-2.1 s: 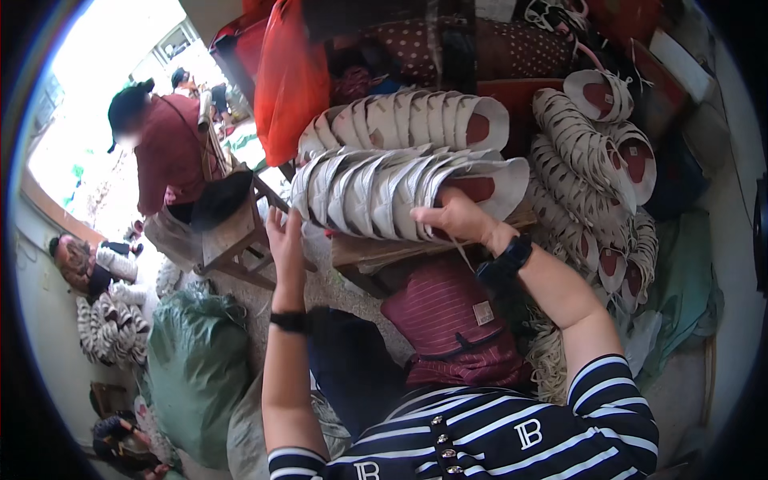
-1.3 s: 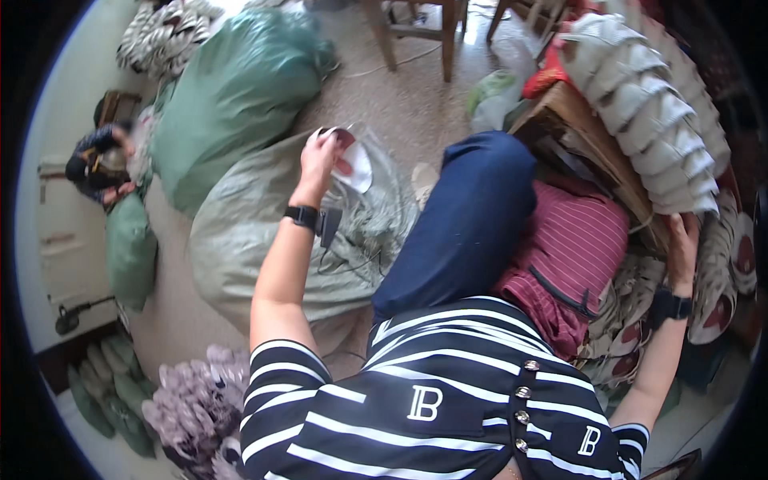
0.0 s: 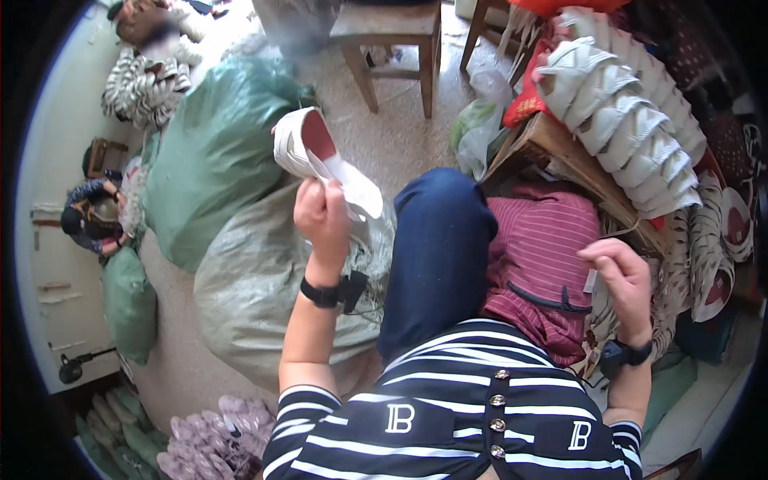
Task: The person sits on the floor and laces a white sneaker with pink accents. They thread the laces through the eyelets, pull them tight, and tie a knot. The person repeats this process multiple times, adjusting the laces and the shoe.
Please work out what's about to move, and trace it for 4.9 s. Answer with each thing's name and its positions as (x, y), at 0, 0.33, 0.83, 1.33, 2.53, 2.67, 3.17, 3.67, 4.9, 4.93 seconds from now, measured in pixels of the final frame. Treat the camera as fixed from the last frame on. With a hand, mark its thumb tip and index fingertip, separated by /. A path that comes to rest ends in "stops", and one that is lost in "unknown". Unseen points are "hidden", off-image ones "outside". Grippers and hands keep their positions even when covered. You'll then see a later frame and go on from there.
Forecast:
white sneaker upper with pink accents: (322, 160) (446, 90) (613, 255) (611, 280) (591, 264) (596, 271) (596, 269) (596, 268) (608, 268) (608, 268)
flat white shoelace: hidden hidden hidden hidden hidden hidden hidden (583, 345) (613, 273) (612, 271)
left hand: (332, 181)/(335, 197) (429, 136)/(415, 148) (564, 318)/(565, 315) (603, 252)/(609, 217) (594, 246)/(599, 205) (596, 257)/(606, 205) (597, 263)/(606, 207) (596, 262)/(611, 209) (617, 286)/(607, 299) (615, 279)/(605, 293)
right hand: (600, 260)/(590, 257) (571, 273)/(562, 263) (621, 275)/(586, 251) (627, 259)/(612, 250) (620, 280)/(607, 274) (607, 320)/(599, 316) (572, 336)/(564, 346) (590, 346)/(587, 347) (631, 271)/(620, 263) (626, 269)/(614, 262)

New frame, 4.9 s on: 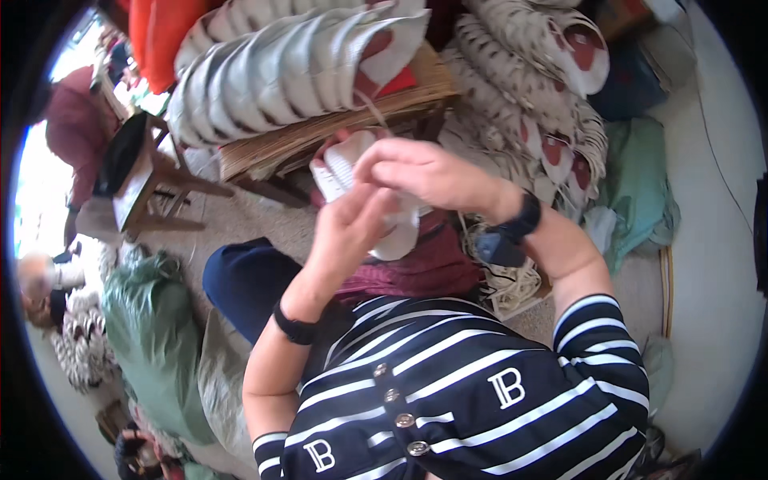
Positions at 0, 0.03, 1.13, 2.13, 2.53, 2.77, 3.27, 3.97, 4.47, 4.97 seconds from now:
flat white shoelace: (374, 190) (373, 188) (381, 196) (380, 198) (377, 202) (372, 200) (294, 249) (408, 188) (389, 196) (379, 199)
left hand: (394, 193)/(407, 209) (385, 191)/(397, 207) (378, 216)/(372, 199) (383, 221)/(367, 200) (373, 211)/(364, 206) (345, 209)/(343, 205) (147, 338)/(148, 333) (325, 195)/(338, 195) (355, 217)/(358, 231) (360, 209)/(356, 220)
right hand: (387, 168)/(370, 173) (381, 172)/(367, 179) (392, 195)/(396, 187) (384, 196)/(387, 187) (387, 204)/(384, 192) (385, 197)/(384, 190) (393, 193)/(398, 188) (557, 167)/(553, 158) (515, 165)/(510, 160) (401, 190)/(404, 196)

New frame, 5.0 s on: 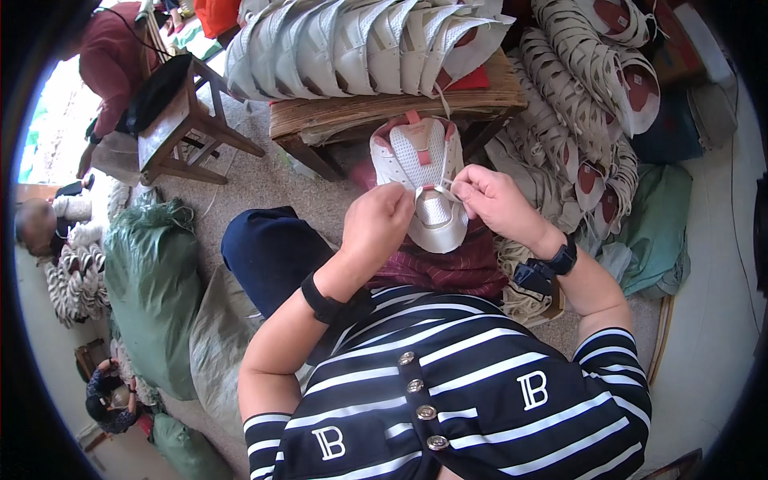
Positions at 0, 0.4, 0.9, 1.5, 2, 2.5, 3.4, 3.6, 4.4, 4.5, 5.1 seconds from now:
flat white shoelace: (431, 190) (429, 189) (416, 194) (439, 183) (424, 183) (428, 185) (496, 160) (472, 136) (417, 180) (421, 183) (416, 190)
left hand: (410, 196)/(403, 206) (401, 198)/(406, 172) (409, 196)/(399, 185) (433, 141)/(426, 151) (407, 145)/(410, 143) (413, 146)/(409, 137) (450, 205)/(466, 213) (427, 190)/(466, 209) (379, 90)/(423, 98) (380, 88)/(424, 95) (374, 8)/(465, 27)
right hand: (455, 186)/(455, 193) (454, 185)/(460, 190) (449, 189)/(441, 164) (454, 188)/(444, 164) (437, 163)/(445, 165) (428, 132)/(423, 134) unknown

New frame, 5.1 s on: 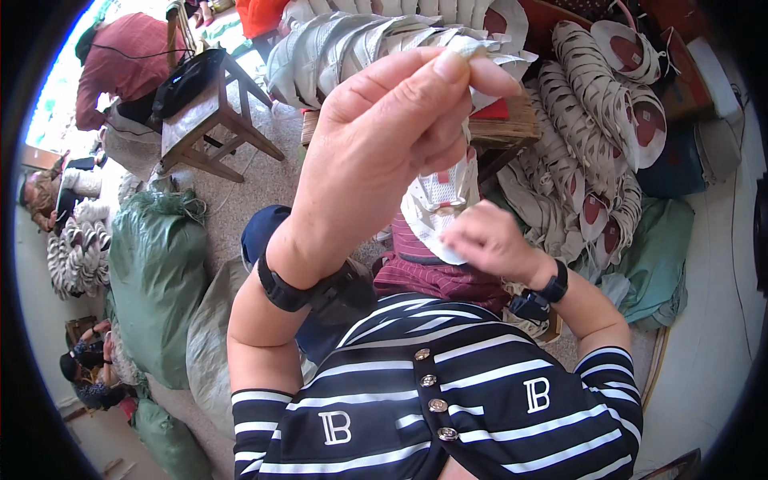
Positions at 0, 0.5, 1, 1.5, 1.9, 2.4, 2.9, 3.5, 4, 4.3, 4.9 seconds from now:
flat white shoelace: (442, 206) (378, 131) (364, 153) (296, 172) (436, 194) (444, 198) (441, 197) (440, 201) (440, 202) (444, 198) (434, 202)
left hand: (444, 57)/(505, 80) (240, 65)/(287, 44) (135, 118)/(153, 99) (40, 158)/(47, 133) (142, 191)/(144, 184) (168, 189)/(173, 179) (398, 181)/(410, 189) (413, 205)/(415, 224) (418, 200)/(417, 211) (416, 204)/(422, 185) (424, 194)/(419, 188)
right hand: (457, 237)/(453, 230) (432, 139)/(417, 149) (480, 132)/(466, 126) (407, 187)/(402, 186) (545, 130)/(544, 136) (653, 179)/(649, 169) (492, 179)/(485, 182) (470, 193)/(468, 200) (465, 196)/(471, 193) (471, 202)/(467, 182) (441, 201)/(444, 189)

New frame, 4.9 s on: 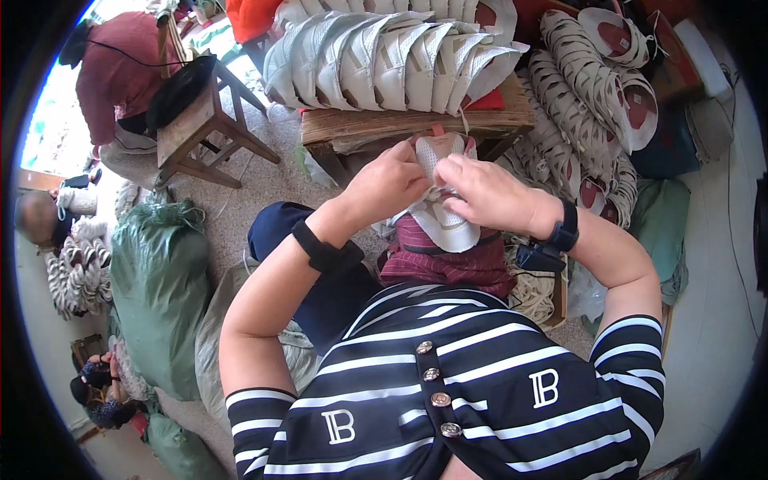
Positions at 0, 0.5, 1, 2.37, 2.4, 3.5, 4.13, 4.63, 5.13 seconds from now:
white sneaker upper with pink accents: (443, 192) (443, 193) (443, 196) (434, 206) (435, 207) (441, 192) stops
flat white shoelace: (437, 194) (442, 191) (464, 182) (428, 197) (428, 199) (434, 188) (439, 187) (443, 188) (426, 178)
left hand: (426, 187)/(420, 182) (436, 169)/(438, 177) (469, 172)/(467, 168) (431, 138)/(431, 142) (428, 139)/(428, 143) (409, 207)/(406, 201) (393, 187)/(387, 187) (409, 186)/(399, 177) (277, 148)/(276, 156)
right hand: (443, 193)/(446, 180) (479, 183)/(469, 160) (484, 188)/(485, 168) (425, 196)/(421, 197) (423, 195)/(421, 200) (455, 175)/(459, 165) (470, 147)/(467, 145) (484, 195)/(485, 179) (476, 188)/(472, 177)

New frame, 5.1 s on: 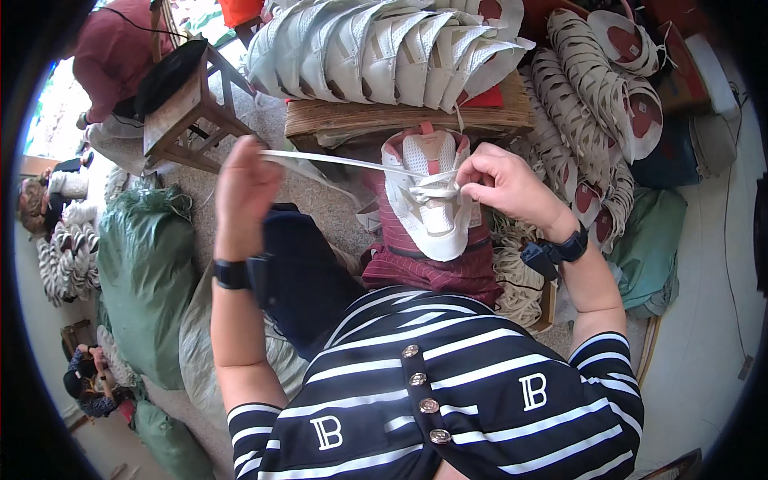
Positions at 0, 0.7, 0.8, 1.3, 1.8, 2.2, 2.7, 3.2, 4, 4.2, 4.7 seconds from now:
flat white shoelace: (414, 176) (412, 180) (416, 179) (413, 182) (433, 184) (430, 185) (437, 184) (425, 185) stops
left hand: (259, 139)/(257, 147) (256, 173)/(258, 179) (234, 176)/(238, 188) (170, 203)/(174, 198) (189, 198)/(195, 190) (188, 202)/(194, 194) (190, 203)/(194, 198) (207, 190)/(207, 177) (208, 188)/(214, 178) (210, 186)/(216, 175) (214, 176)/(220, 167)
right hand: (467, 190)/(465, 178) (451, 176)/(453, 177) (466, 168)/(466, 171) (537, 176)/(532, 178) (600, 197)/(598, 192) (600, 201)/(596, 196) (577, 188)/(573, 183) (512, 162)/(507, 161) (483, 165)/(481, 165) (482, 160)/(480, 162) (483, 152)/(483, 155)

